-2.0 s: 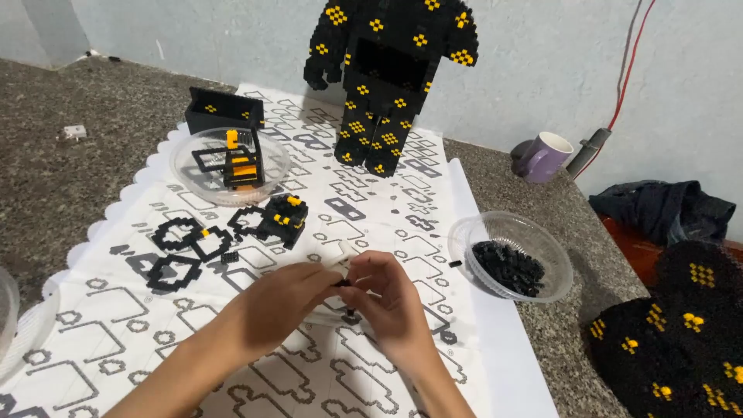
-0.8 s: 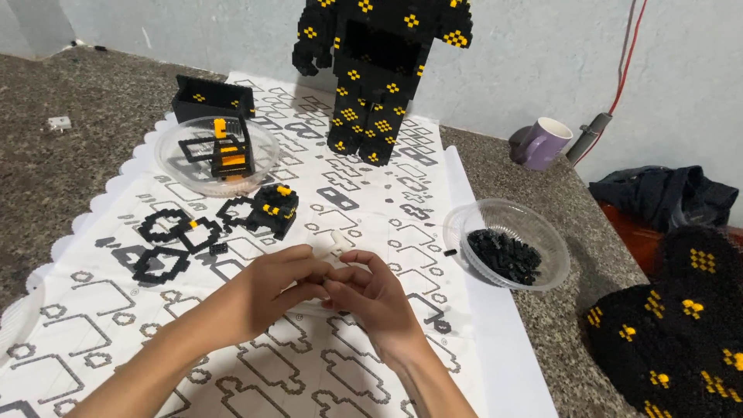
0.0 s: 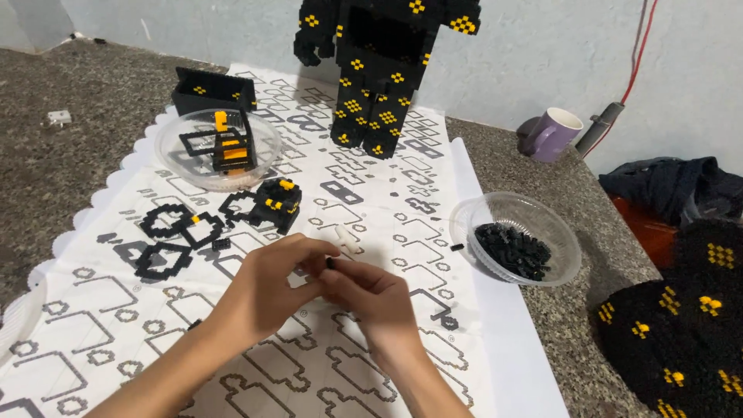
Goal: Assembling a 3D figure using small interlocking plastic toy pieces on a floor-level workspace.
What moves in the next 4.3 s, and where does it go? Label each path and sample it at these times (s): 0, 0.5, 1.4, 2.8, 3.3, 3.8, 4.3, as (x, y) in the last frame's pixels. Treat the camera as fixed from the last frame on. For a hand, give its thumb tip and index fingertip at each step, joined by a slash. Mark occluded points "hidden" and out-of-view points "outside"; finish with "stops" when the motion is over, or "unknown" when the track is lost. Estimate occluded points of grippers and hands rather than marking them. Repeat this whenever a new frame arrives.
curved black brick assembly: (342, 306) (342, 306) (342, 306) hidden hidden hidden (356, 291)
tiny black brick: (330, 264) (331, 264) (334, 263) (342, 272) (339, 266) (346, 274) (316, 250)
left hand: (331, 283)/(338, 256) (322, 263)/(333, 259) (332, 265)/(334, 270) (331, 271)/(337, 272) (330, 260)/(334, 256) (347, 279)/(352, 271) (315, 241)/(321, 243)
right hand: (326, 276)/(322, 262) (334, 273)/(326, 253) (339, 273)/(328, 258) (334, 276)/(327, 299) (335, 273)/(326, 274) (344, 287)/(341, 290) (348, 297)/(348, 275)

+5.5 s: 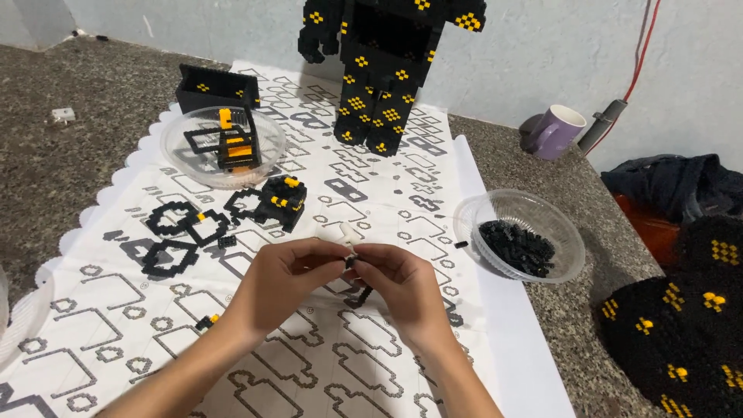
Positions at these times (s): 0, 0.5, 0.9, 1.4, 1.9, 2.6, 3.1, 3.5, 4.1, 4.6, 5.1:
curved black brick assembly: (360, 279) (358, 274) (359, 270) (359, 272) (359, 272) (396, 284) stops
left hand: (341, 268)/(352, 257) (338, 262)/(350, 253) (338, 263)/(349, 250) (337, 264)/(348, 253) (339, 265)/(348, 255) (373, 285)/(376, 276) (369, 287)/(376, 283) (373, 288)/(376, 284) (373, 287)/(378, 282) stops
right hand: (358, 267)/(351, 252) (357, 268)/(353, 252) (363, 264)/(357, 247) (362, 265)/(356, 249) (361, 266)/(355, 250) (405, 279)/(389, 265) stops

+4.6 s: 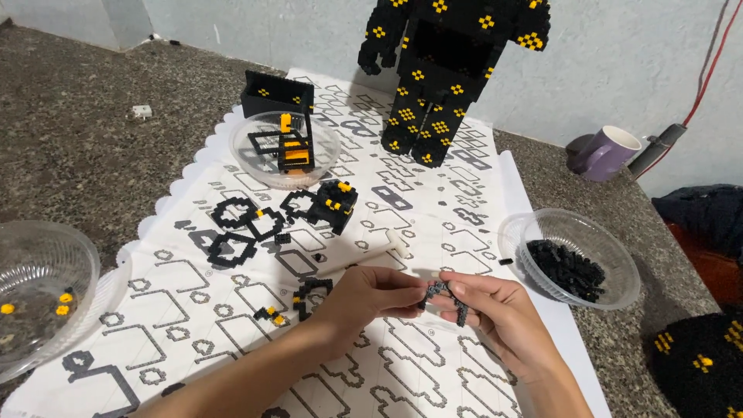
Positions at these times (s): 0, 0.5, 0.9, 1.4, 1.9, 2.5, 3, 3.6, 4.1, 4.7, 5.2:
small white toy hammer: (389, 244) (389, 244) (389, 244) (392, 245) (410, 250) (395, 216) (399, 226) (403, 253) (402, 251) (398, 243) (397, 240)
curved black brick assembly: (445, 294) (443, 293) (443, 294) (418, 283) (418, 287) (406, 272) (410, 278) (415, 275) stops
left hand: (421, 292)/(425, 290) (421, 289)/(422, 292) (422, 292)/(421, 291) (380, 266)/(379, 252) (389, 257)/(386, 277) (371, 223)/(383, 236) (376, 236)/(381, 250) (380, 257)/(387, 257) (379, 256)/(385, 254) (377, 248)/(380, 248) (374, 245)/(379, 242)
right hand: (454, 289)/(439, 277) (454, 290)/(437, 278) (453, 291)/(436, 278) (432, 284)/(425, 274) (424, 313)/(425, 275) (423, 296)/(431, 258) (415, 298)/(416, 278) (431, 296)/(427, 265) stops

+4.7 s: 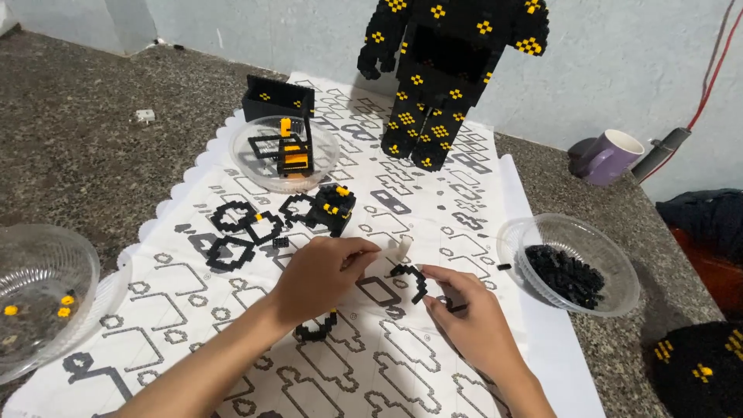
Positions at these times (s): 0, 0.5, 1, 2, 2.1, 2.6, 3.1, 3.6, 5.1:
small white toy hammer: (396, 250) (393, 246) (394, 244) (394, 251) (396, 252) (404, 262) (401, 266) (399, 253) (415, 266)
left hand: (373, 254)/(377, 255) (370, 252)/(376, 248) (370, 251)/(375, 247) (369, 253)/(377, 251) (370, 254)/(375, 255) (374, 262)/(386, 261) (377, 260)/(383, 270) (371, 257)/(381, 257) (393, 275)/(399, 269)
right hand: (428, 300)/(422, 270) (426, 298)/(422, 269) (428, 297)/(420, 268) (408, 298)/(403, 272) (413, 297)/(406, 271) (426, 299)/(410, 270) (428, 299)/(417, 266) (427, 298)/(416, 268) (420, 305)/(425, 269)

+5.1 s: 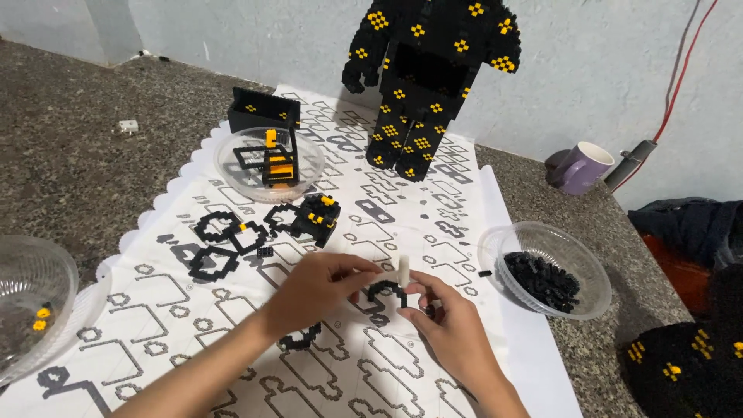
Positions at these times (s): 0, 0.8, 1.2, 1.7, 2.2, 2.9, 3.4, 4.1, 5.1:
small white toy hammer: (397, 273) (365, 255) (365, 262) stops
curved black brick assembly: (388, 290) (392, 287) (387, 286) (382, 287) (382, 288) (371, 290) (369, 298) (379, 315) (379, 315)
small black and yellow brick piece: (255, 331) (255, 331) (255, 331) (255, 331) (255, 331) (315, 262) (369, 273) (385, 287) (386, 286)
left hand: (376, 282)/(382, 276) (336, 264)/(348, 256) (342, 273)/(346, 262) (319, 239)/(323, 233) (281, 286)/(294, 278) (315, 267)/(317, 264) (371, 279)/(378, 273) (380, 292)/(386, 283) (382, 296)/(385, 281)
right hand: (403, 311)/(408, 276) (401, 313)/(401, 275) (397, 312)/(394, 277) (391, 313)/(392, 278) (391, 313)/(393, 277) (381, 315)/(384, 281) (374, 316)/(374, 294) (394, 298)/(387, 299) (400, 296)/(385, 295)

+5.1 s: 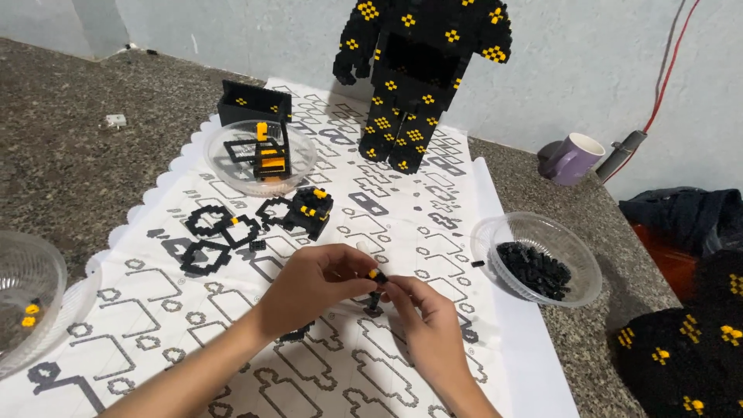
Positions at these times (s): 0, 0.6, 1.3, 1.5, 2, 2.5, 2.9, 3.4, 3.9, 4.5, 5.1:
curved black brick assembly: (373, 302) (373, 302) (373, 302) (373, 302) (373, 302) (373, 302) (373, 302) (373, 302) (373, 302) (373, 302) (355, 287)
small black and yellow brick piece: (377, 276) (376, 284) (378, 285) (379, 286) (369, 280) (389, 292) (391, 286) (393, 278) (390, 279) (388, 283) hidden
left hand: (373, 287)/(377, 271) (374, 281)/(380, 277) (376, 283)/(379, 287) (375, 285)/(379, 284) (373, 285)/(381, 279) (382, 288)/(393, 289) (382, 285)/(392, 280) (380, 282)/(395, 267) (379, 283)/(391, 274) (382, 283)/(385, 288) (338, 270)/(339, 274)
right hand: (392, 286)/(377, 286) (385, 291)/(370, 296) (386, 294)/(372, 297) (385, 295)/(372, 295) (379, 300)/(368, 293) (382, 303)/(379, 280) (385, 303)/(391, 277) (402, 293)/(409, 260) (403, 289)/(396, 272) (395, 293)/(393, 278) (376, 299)/(371, 283)

